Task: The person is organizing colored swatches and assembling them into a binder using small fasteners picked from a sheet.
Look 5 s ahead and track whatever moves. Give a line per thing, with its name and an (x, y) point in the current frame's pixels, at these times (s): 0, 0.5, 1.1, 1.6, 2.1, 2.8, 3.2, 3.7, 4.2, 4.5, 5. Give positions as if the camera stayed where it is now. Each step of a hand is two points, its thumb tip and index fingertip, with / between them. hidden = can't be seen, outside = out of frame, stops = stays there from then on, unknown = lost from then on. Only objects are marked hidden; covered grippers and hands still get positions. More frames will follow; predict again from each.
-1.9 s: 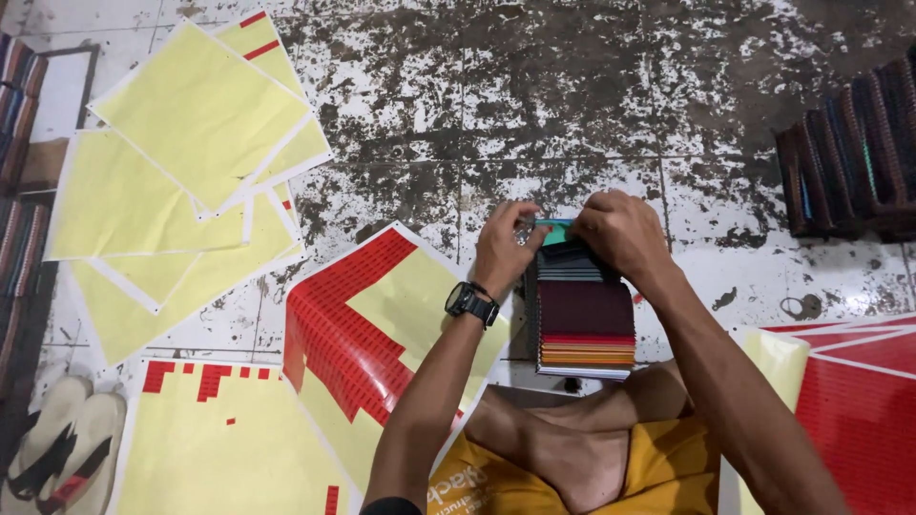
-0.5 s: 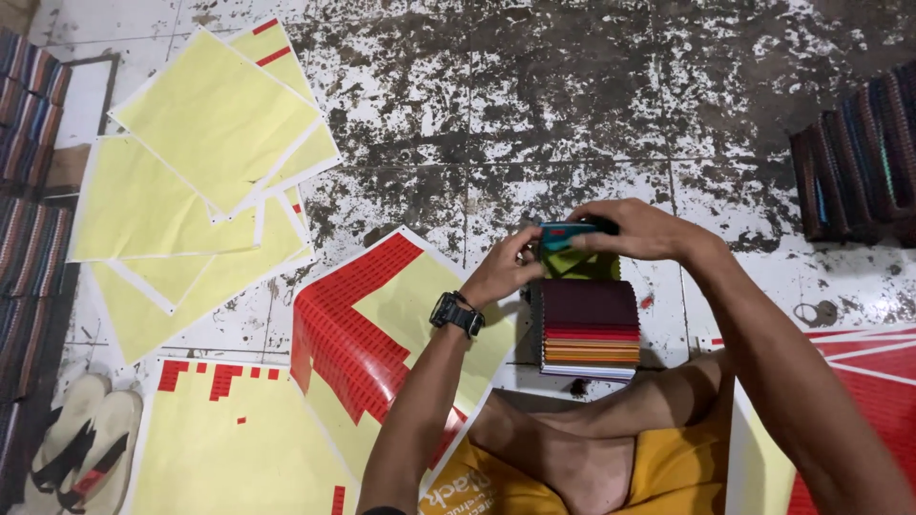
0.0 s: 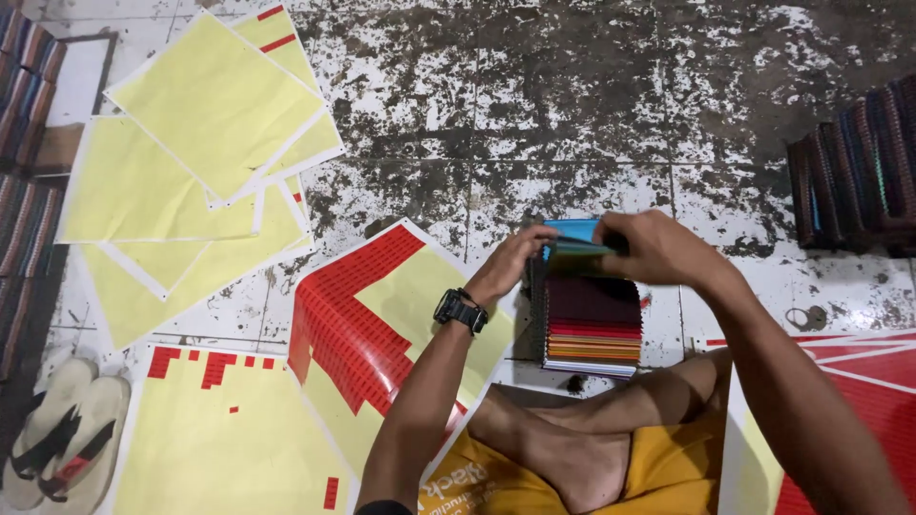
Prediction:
fabric swatch bundle with blue top: (588, 298) (586, 296) (592, 310) (594, 293) (575, 287) (574, 276) (571, 278) (573, 281) (577, 289) (601, 268) (551, 125)
left hand: (535, 242)/(559, 233) (573, 286)/(594, 274) (586, 286)/(613, 272) (592, 292)/(612, 265) (553, 206)/(565, 196) (564, 210)/(563, 192) (553, 213)/(553, 189) (566, 217)/(566, 187) (582, 298)/(540, 226) (587, 289)/(557, 226) (531, 144)/(513, 143)
right hand: (601, 267)/(603, 251) (599, 342)/(615, 314) (613, 381)/(597, 368) (617, 361)/(601, 336) (611, 247)/(606, 229) (599, 222)/(603, 215) (593, 231)/(607, 216) (597, 246)/(591, 229) (602, 243)/(603, 227) (641, 208)/(634, 198) (574, 48)/(570, 67)

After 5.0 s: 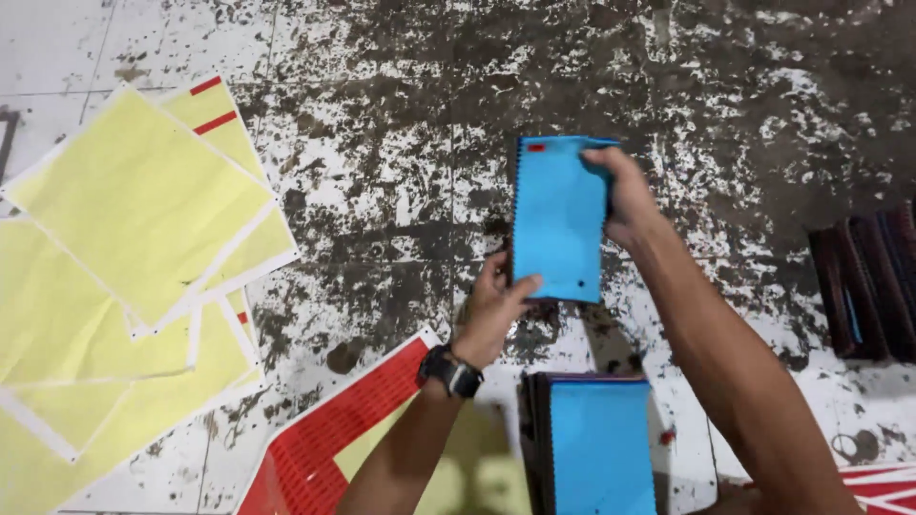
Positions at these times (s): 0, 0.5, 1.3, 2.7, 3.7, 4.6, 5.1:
fabric swatch bundle with blue top: (560, 219) (527, 202) (530, 202) (511, 209) stops
left hand: (545, 274)/(518, 255) (513, 242)/(495, 235) (511, 240)/(477, 222) (569, 409)/(555, 357) outside outside outside
right hand: (589, 147)/(582, 161) (533, 136)/(534, 148) (564, 119)/(569, 115) (644, 514)/(631, 479) outside outside outside

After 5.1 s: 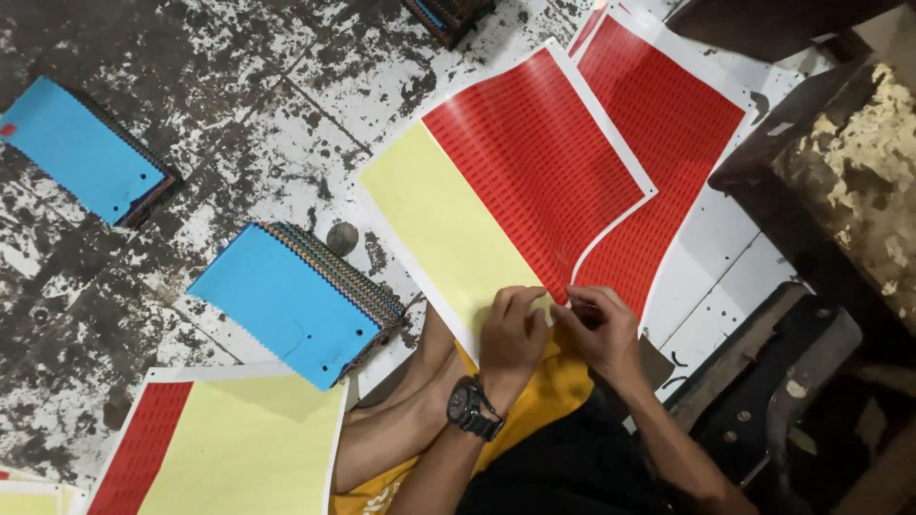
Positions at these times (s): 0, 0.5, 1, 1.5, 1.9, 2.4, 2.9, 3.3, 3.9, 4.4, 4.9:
left hand: (539, 311)/(546, 290) (549, 295)/(551, 303) (553, 302)/(554, 304) (559, 300)/(554, 291) (560, 307)/(542, 276) (574, 316)/(545, 276) (550, 320)/(530, 290) (565, 309)/(531, 259) (548, 301)/(512, 258) (546, 299)/(508, 256) (537, 299)/(495, 255)
right hand: (553, 312)/(565, 289) (568, 309)/(581, 300) (583, 302)/(583, 301) (562, 303)/(576, 291) (570, 300)/(576, 300) (571, 328)/(570, 310) (563, 302)/(576, 293) (561, 322)/(562, 307) (557, 294)/(570, 292) (555, 286)/(571, 270) (556, 286)/(568, 280)

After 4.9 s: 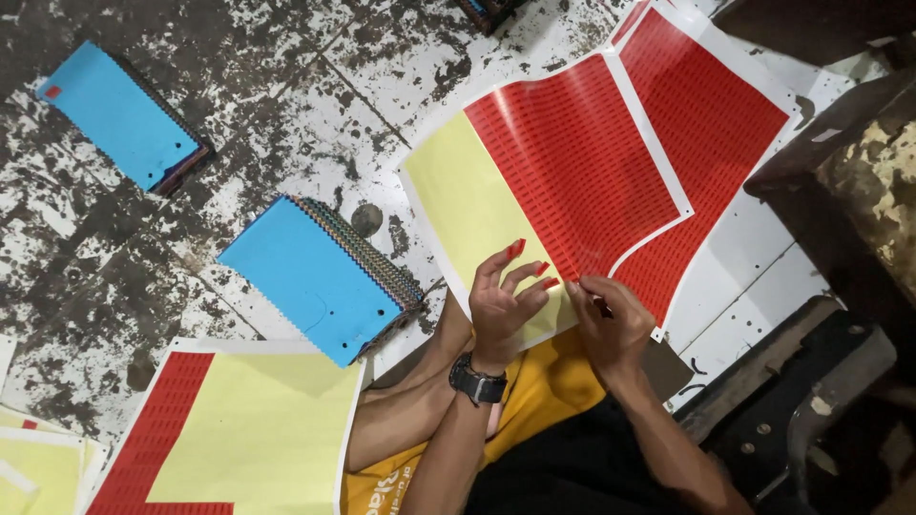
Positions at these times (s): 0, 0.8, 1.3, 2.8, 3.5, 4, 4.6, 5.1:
small red sticker: hidden hidden hidden (545, 272) (243, 343) (214, 341) (186, 255) (195, 252)
left hand: (552, 295)/(513, 248) (486, 279)/(492, 251) (480, 270)/(490, 250) (477, 269)/(480, 246) (208, 354)/(243, 339) (155, 360)/(205, 361) (182, 314)/(177, 295) (200, 288)/(190, 267)
right hand: (571, 284)/(584, 280) (558, 275)/(579, 263) (536, 329)/(544, 321) (526, 347)/(536, 338) (276, 324)/(258, 321) (243, 327)/(241, 331) (204, 250)/(206, 250) (217, 256)/(212, 238)

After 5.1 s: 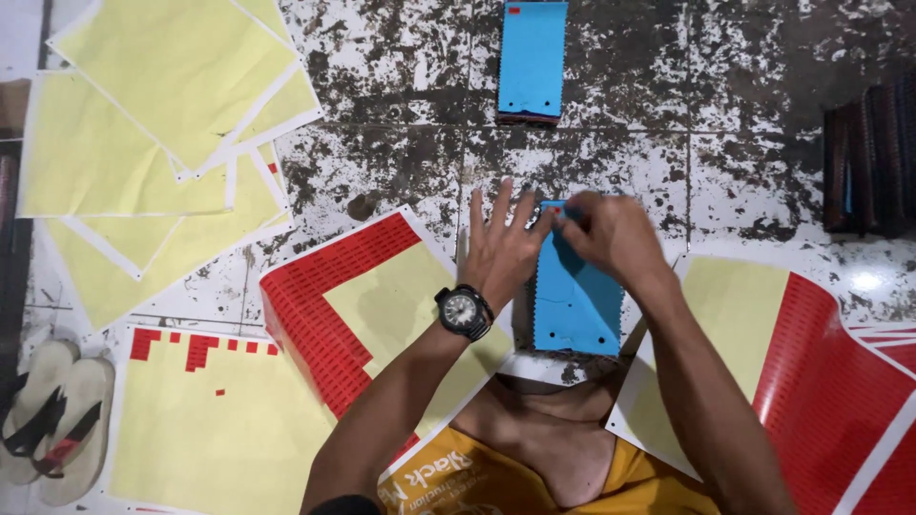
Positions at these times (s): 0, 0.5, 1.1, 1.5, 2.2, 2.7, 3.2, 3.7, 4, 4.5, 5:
small red sticker: hidden hidden (525, 218) (544, 227) (549, 216) (552, 214) (555, 212) hidden hidden hidden hidden
left hand: (529, 226)/(544, 211) (508, 227)/(527, 199) (506, 225)/(527, 206) (524, 232)/(548, 214) (514, 221)/(532, 202) (525, 222)/(546, 211) (512, 221)/(522, 179) (534, 218)/(534, 171) (534, 214)/(537, 174) (527, 231)/(540, 224) (530, 222)/(553, 211)
right hand: (566, 221)/(568, 208) (572, 207)/(574, 206) (567, 252)/(560, 244) (561, 235)/(558, 233) (565, 223)/(564, 226) (567, 223)/(567, 224) (587, 210)/(588, 217) (577, 245)/(573, 236) (573, 240)/(570, 237) (575, 224)/(573, 224) (575, 222)/(577, 211)

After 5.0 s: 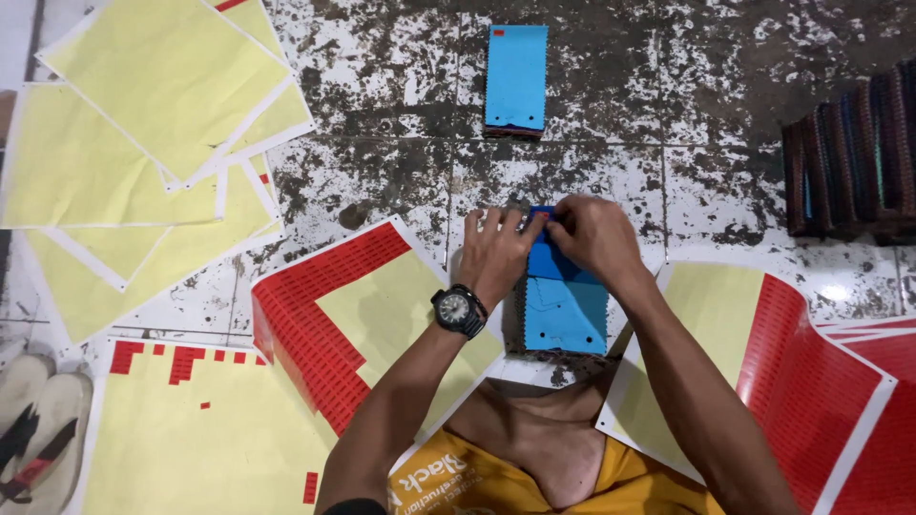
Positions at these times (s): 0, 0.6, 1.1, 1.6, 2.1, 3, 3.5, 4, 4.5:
small red sticker: hidden (513, 229) (541, 240) (545, 219) hidden hidden hidden hidden hidden
small red sticker: hidden (492, 282) (500, 277) (499, 281) (506, 275) (518, 264) (521, 264) (498, 252) hidden
left hand: (515, 227)/(537, 216) (497, 228)/(509, 211) (518, 223)/(530, 202) (507, 230)/(522, 228) (515, 226)/(543, 214) (539, 196)/(552, 191) (557, 202)/(563, 198) (508, 197)/(508, 189) (516, 234)/(530, 216)
right hand: (557, 227)/(559, 217) (577, 258)/(581, 253) (560, 246)/(556, 244) (559, 225)/(558, 228) (555, 222)/(556, 218) (553, 260)/(545, 255) (551, 255)/(545, 254) (568, 236)/(564, 236) (556, 227)/(556, 222)

